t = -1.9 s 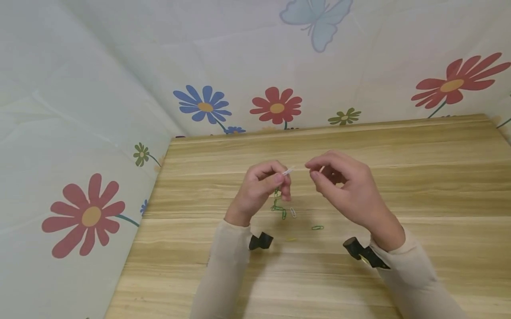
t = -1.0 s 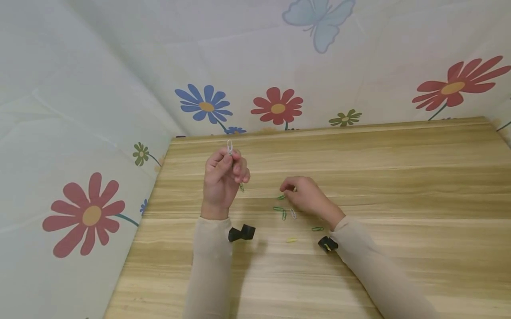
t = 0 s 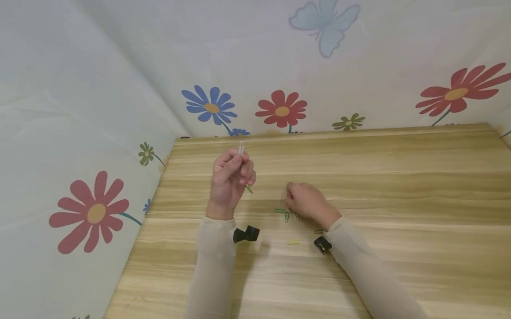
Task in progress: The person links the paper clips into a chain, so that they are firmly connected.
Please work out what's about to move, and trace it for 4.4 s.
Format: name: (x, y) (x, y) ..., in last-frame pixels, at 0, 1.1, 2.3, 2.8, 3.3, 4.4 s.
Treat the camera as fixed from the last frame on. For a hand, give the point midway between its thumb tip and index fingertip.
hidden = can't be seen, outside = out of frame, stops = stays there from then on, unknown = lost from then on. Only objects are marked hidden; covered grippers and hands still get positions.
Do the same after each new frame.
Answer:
paper clip chain: (244, 170) (276, 183) (290, 191) (285, 191) (253, 178) (247, 173)
green paper clip: hidden (289, 175) (294, 178) (290, 180) (251, 156) (244, 149)
left hand: (238, 159) (276, 178) (288, 186) (280, 188) (249, 166) (242, 162)
right hand: (283, 199) (289, 165) (294, 172) (290, 174) (276, 192) (275, 213)

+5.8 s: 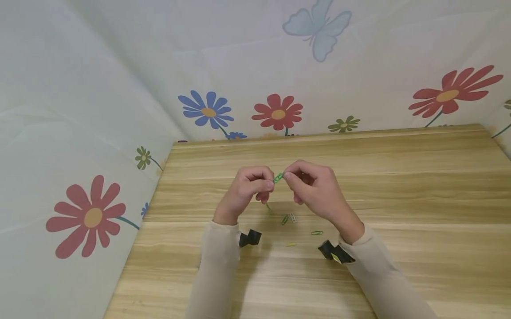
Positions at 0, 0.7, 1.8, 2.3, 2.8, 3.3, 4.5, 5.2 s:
paper clip chain: (267, 194) (275, 190) (256, 183) (245, 183) (246, 186) (245, 184) (251, 181) (251, 183)
green paper clip: (280, 176) (287, 171) (258, 162) (242, 157) (243, 158) (245, 155) (253, 156) (253, 157)
green paper clip: (285, 219) (285, 219) (285, 219) (283, 207) (282, 196) (281, 185) hidden hidden
left hand: (265, 186) (274, 188) (250, 172) (237, 168) (239, 168) (240, 166) (247, 167) (247, 166)
right hand: (278, 178) (287, 173) (278, 200) (278, 217) (281, 221) (277, 188) (281, 204) (289, 218)

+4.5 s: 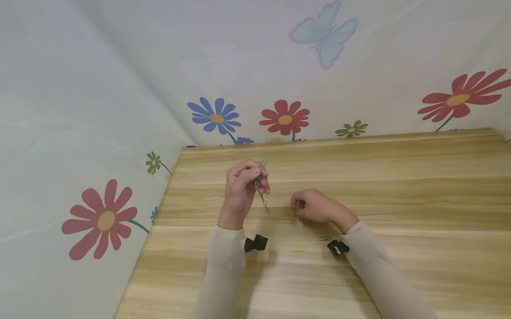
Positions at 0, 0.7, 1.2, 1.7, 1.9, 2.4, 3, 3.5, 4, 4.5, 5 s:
paper clip chain: (260, 188) (260, 189) (263, 187) (267, 189) (268, 188) (271, 188) (281, 196) (292, 209) (291, 207) (290, 209) (289, 204)
green paper clip: (263, 164) (264, 164) (266, 165) (268, 166) (269, 165) (275, 165) (292, 175) (308, 186) stops
white paper clip: (300, 223) hidden hidden (303, 191) (305, 187) (310, 178) (322, 176) (319, 178) (319, 179) (318, 183) (318, 189)
left hand: (256, 174) (257, 173) (258, 173) (261, 172) (262, 172) (268, 172) (284, 182) (298, 192) (296, 194) stops
right hand: (290, 209) (298, 223) (294, 200) (300, 187) (302, 183) (307, 173) (316, 168) (313, 169) (312, 171) (311, 174) (309, 181)

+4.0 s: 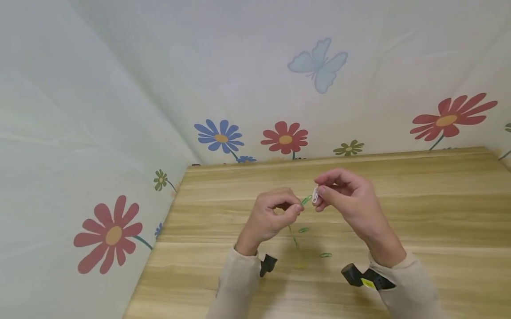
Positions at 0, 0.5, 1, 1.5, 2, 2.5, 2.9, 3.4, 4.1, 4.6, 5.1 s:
paper clip chain: (291, 222) (290, 223) (289, 218) (289, 218) (286, 217) (309, 229) (294, 217) (262, 206) (255, 203) (255, 200) (259, 200)
green paper clip: (305, 200) (304, 203) (304, 203) (304, 202) (302, 201) (309, 214) hidden hidden hidden hidden hidden
white paper clip: (315, 194) (314, 197) (314, 203) (310, 205) (314, 197) (316, 203) (309, 199) (260, 178) (248, 171) (249, 171) (255, 173)
yellow paper clip: (299, 268) (299, 268) (299, 268) (299, 268) (299, 268) (299, 268) (299, 268) (299, 268) hidden hidden (303, 219)
left hand: (295, 209) (294, 211) (294, 211) (293, 208) (292, 208) (305, 209) (296, 207) (258, 185) (245, 182) (246, 183) (251, 184)
right hand: (309, 187) (308, 189) (307, 196) (299, 201) (315, 198) (313, 200) (311, 199) (303, 230) (298, 259) (295, 260) (298, 223)

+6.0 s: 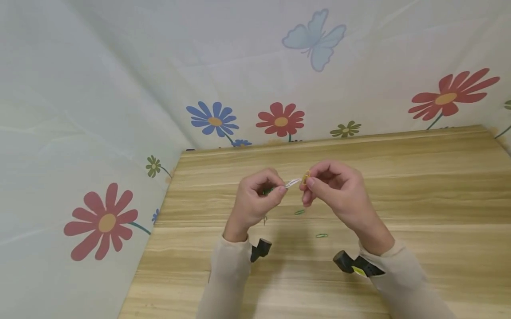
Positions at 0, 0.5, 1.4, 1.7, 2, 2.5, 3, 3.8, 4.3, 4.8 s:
paper clip chain: (269, 192) (271, 192) (273, 206) (275, 199) (276, 205) (279, 206) (292, 209) (291, 203) stops
white paper clip: (292, 183) (294, 185) (292, 185) (296, 185) (297, 184) (299, 184) (297, 189) (297, 181) (296, 178) (297, 173)
left hand: (279, 189) (281, 192) (279, 191) (283, 193) (283, 193) (286, 194) (293, 191) (289, 186) (287, 182) (291, 180)
right hand: (300, 182) (297, 180) (306, 177) (308, 175) (309, 173) (308, 174) (301, 180) (306, 175) (303, 178) (301, 171)

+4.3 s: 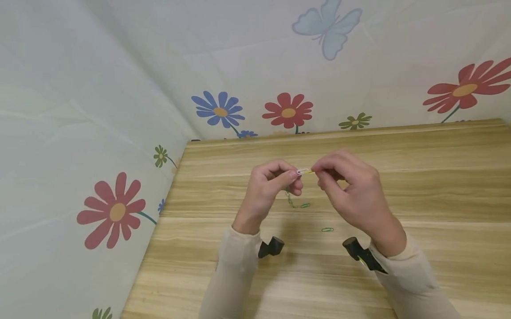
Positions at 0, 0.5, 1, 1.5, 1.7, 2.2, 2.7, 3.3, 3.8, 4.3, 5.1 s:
paper clip chain: (290, 192) (293, 195) (298, 198) (286, 190) (271, 188) (272, 188) (272, 182) (278, 191) (284, 196) (286, 198) (293, 199)
green paper clip: (305, 206) (305, 206) (305, 206) (305, 206) (305, 206) hidden hidden (304, 174) (303, 173) (306, 172) (300, 174)
white paper clip: (303, 172) (304, 166) (306, 164) (290, 162) (279, 159) (274, 156) (274, 156) (285, 168) (298, 172) (300, 176) hidden
yellow paper clip: (309, 173) (310, 169) (321, 173) (329, 176) (317, 212) hidden hidden (320, 211) stops
left hand: (293, 175) (297, 173) (301, 177) (285, 168) (275, 166) (269, 164) (269, 164) (278, 173) (289, 177) (292, 180) (292, 182)
right hand: (310, 172) (308, 165) (312, 167) (310, 177) (310, 204) (301, 202) (297, 207) (298, 174) (302, 172) (304, 170) (298, 175)

